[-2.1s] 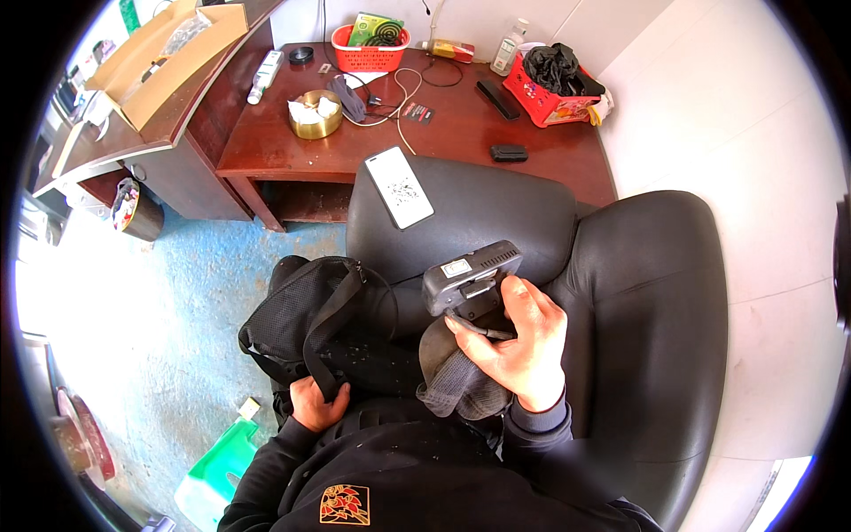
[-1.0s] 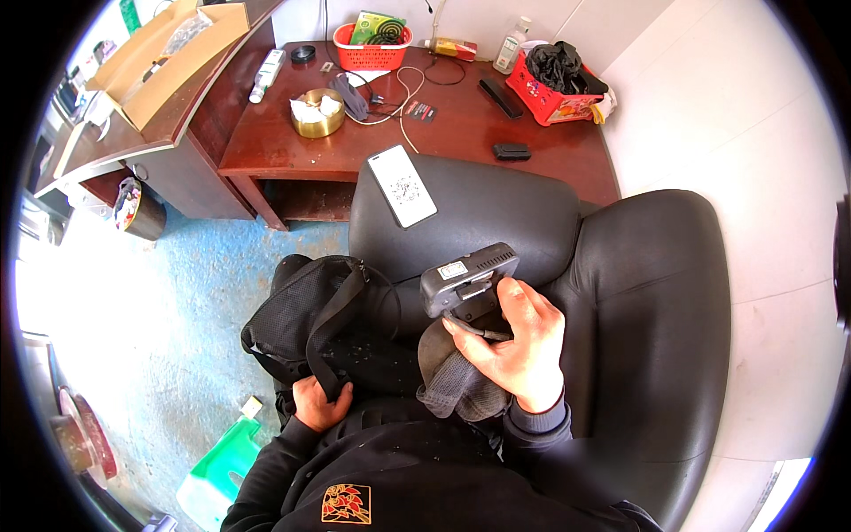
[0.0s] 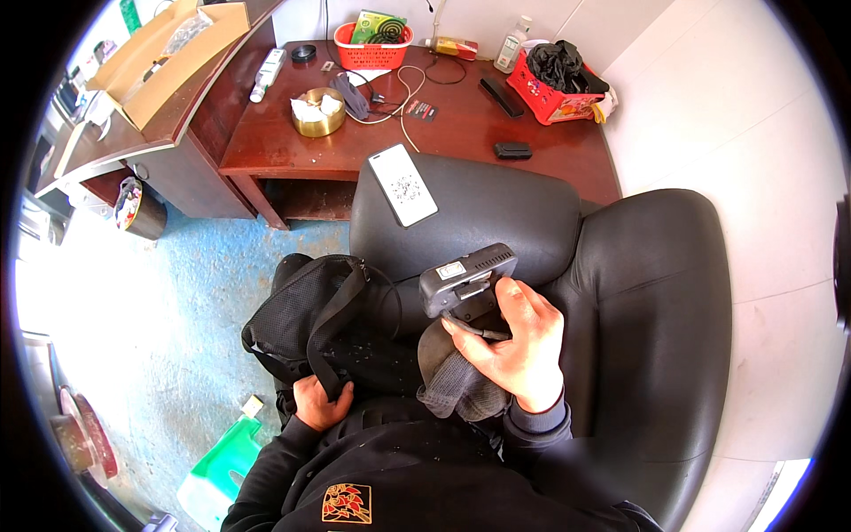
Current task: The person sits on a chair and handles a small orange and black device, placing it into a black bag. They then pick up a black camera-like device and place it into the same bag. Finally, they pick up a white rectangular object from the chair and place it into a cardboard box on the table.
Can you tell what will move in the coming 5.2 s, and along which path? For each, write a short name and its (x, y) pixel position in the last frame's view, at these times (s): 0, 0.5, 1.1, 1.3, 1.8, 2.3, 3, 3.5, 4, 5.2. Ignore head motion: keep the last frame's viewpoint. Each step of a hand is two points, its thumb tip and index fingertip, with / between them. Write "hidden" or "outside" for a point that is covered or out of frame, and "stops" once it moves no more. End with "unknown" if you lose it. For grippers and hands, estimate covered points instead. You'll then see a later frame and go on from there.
black waist bag: (306, 315) (306, 314) (306, 314) (306, 314) (309, 316) (306, 319) (280, 358) (267, 422) (295, 394) (192, 371)
black camera device with head strap: (468, 283) (467, 284) (468, 283) (468, 282) (513, 225) (506, 137) (516, 136) (595, 72) (483, 148) (466, 61)
right hand: (457, 319)/(496, 290) (455, 321)/(495, 288) (456, 320)/(495, 289) (457, 320)/(496, 289) (510, 272)/(547, 238) (522, 178)/(529, 138) (525, 172)/(550, 150) (614, 102)/(631, 110) (485, 173)/(494, 148) (429, 57)/(510, 78)

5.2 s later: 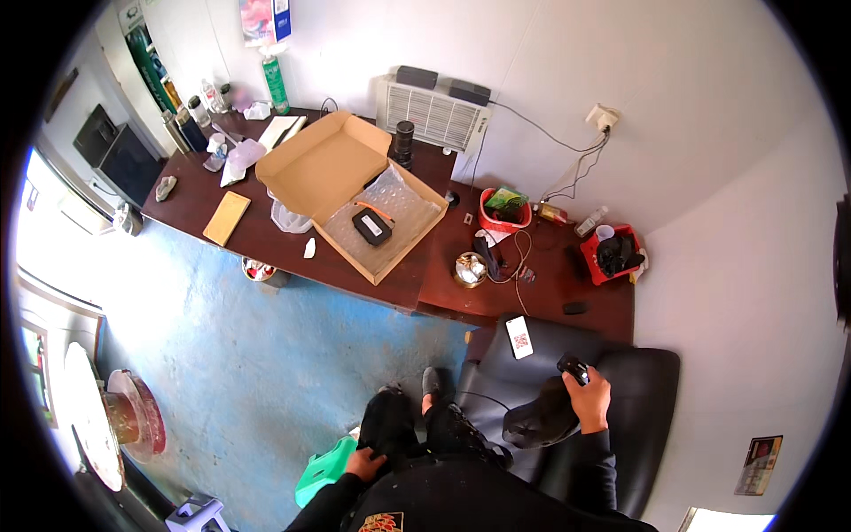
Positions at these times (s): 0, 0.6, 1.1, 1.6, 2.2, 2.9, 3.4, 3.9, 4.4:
black waist bag: (387, 420) (344, 431) (346, 423) (360, 389) (380, 256) (406, 166) (405, 187) (403, 196) (412, 212)
black camera device with head strap: (573, 370) (580, 370) (572, 370) (591, 366) (591, 364) (567, 357) (562, 343) (553, 346) (547, 354)
left hand: (386, 458)/(372, 459) (343, 459)/(335, 454) (340, 448)/(331, 446) (338, 420)/(324, 406) (357, 253)/(351, 230) (399, 185)/(390, 172) (387, 182)/(380, 171) (380, 191)/(372, 182) (389, 215)/(379, 205)
right hand: (567, 374)/(581, 372) (574, 380)/(590, 374) (570, 379)/(585, 375) (586, 373)/(597, 369) (585, 367)/(598, 365) (559, 353)/(570, 370) (555, 340)/(572, 353) (546, 344)/(561, 355) (541, 352)/(551, 364)

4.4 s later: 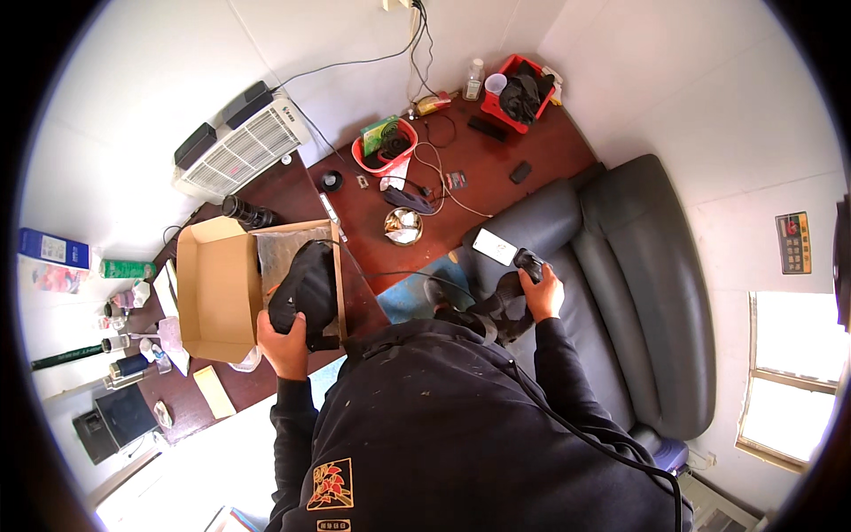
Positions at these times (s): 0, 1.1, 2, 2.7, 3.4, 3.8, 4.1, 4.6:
left hand: (296, 314)/(281, 313) (314, 309)/(304, 312) (328, 328)/(325, 309) (310, 307)/(314, 305) (290, 312)/(292, 300) (286, 322)/(288, 304) (326, 325)/(329, 316) (347, 351)/(346, 327)

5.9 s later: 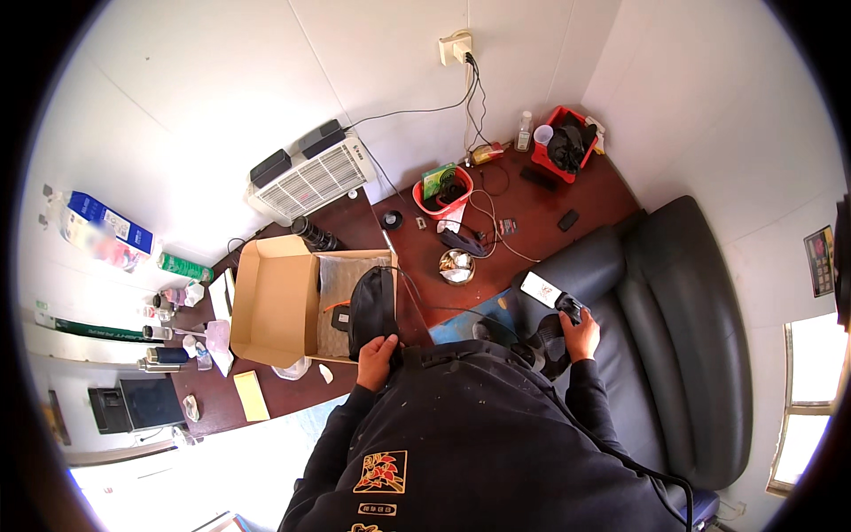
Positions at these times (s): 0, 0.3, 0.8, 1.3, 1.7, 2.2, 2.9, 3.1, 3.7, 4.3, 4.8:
left hand: (393, 336)/(400, 346) (397, 343)/(397, 340) (391, 342)/(374, 312) (388, 338)/(377, 310) (381, 329)/(386, 323) (388, 338)/(386, 329) (385, 334)/(389, 332) (370, 320)/(390, 334) (380, 327)/(387, 333) (387, 331)/(391, 337) (382, 324)/(389, 339)

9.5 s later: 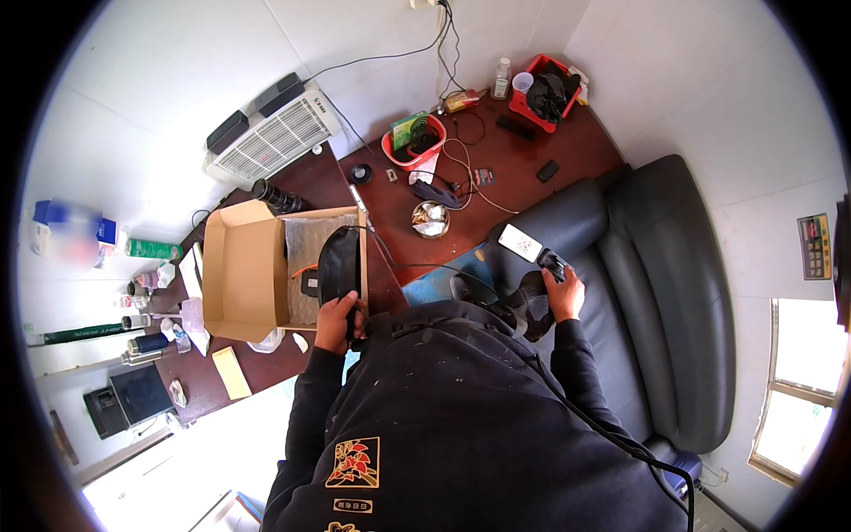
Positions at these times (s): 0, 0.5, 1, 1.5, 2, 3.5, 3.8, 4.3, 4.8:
black camera device with head strap: (552, 265) (552, 265) (552, 265) (555, 263) (555, 267) (551, 261) (547, 260) (550, 251) (553, 227)
left hand: (352, 292)/(360, 306) (354, 295)/(363, 307) (370, 303)/(370, 305) (369, 315)/(360, 309) (357, 315)/(351, 311) (331, 327)/(326, 328) (329, 324)/(321, 327) (324, 331)/(314, 334) (321, 347)/(311, 343)
right hand: (545, 270)/(565, 267) (546, 271)/(565, 267) (546, 270)/(566, 266) (547, 269)/(568, 263) (546, 272)/(567, 268) (544, 264)/(560, 270) (542, 263)/(557, 268) (545, 253)/(558, 257) (548, 227)/(557, 235)

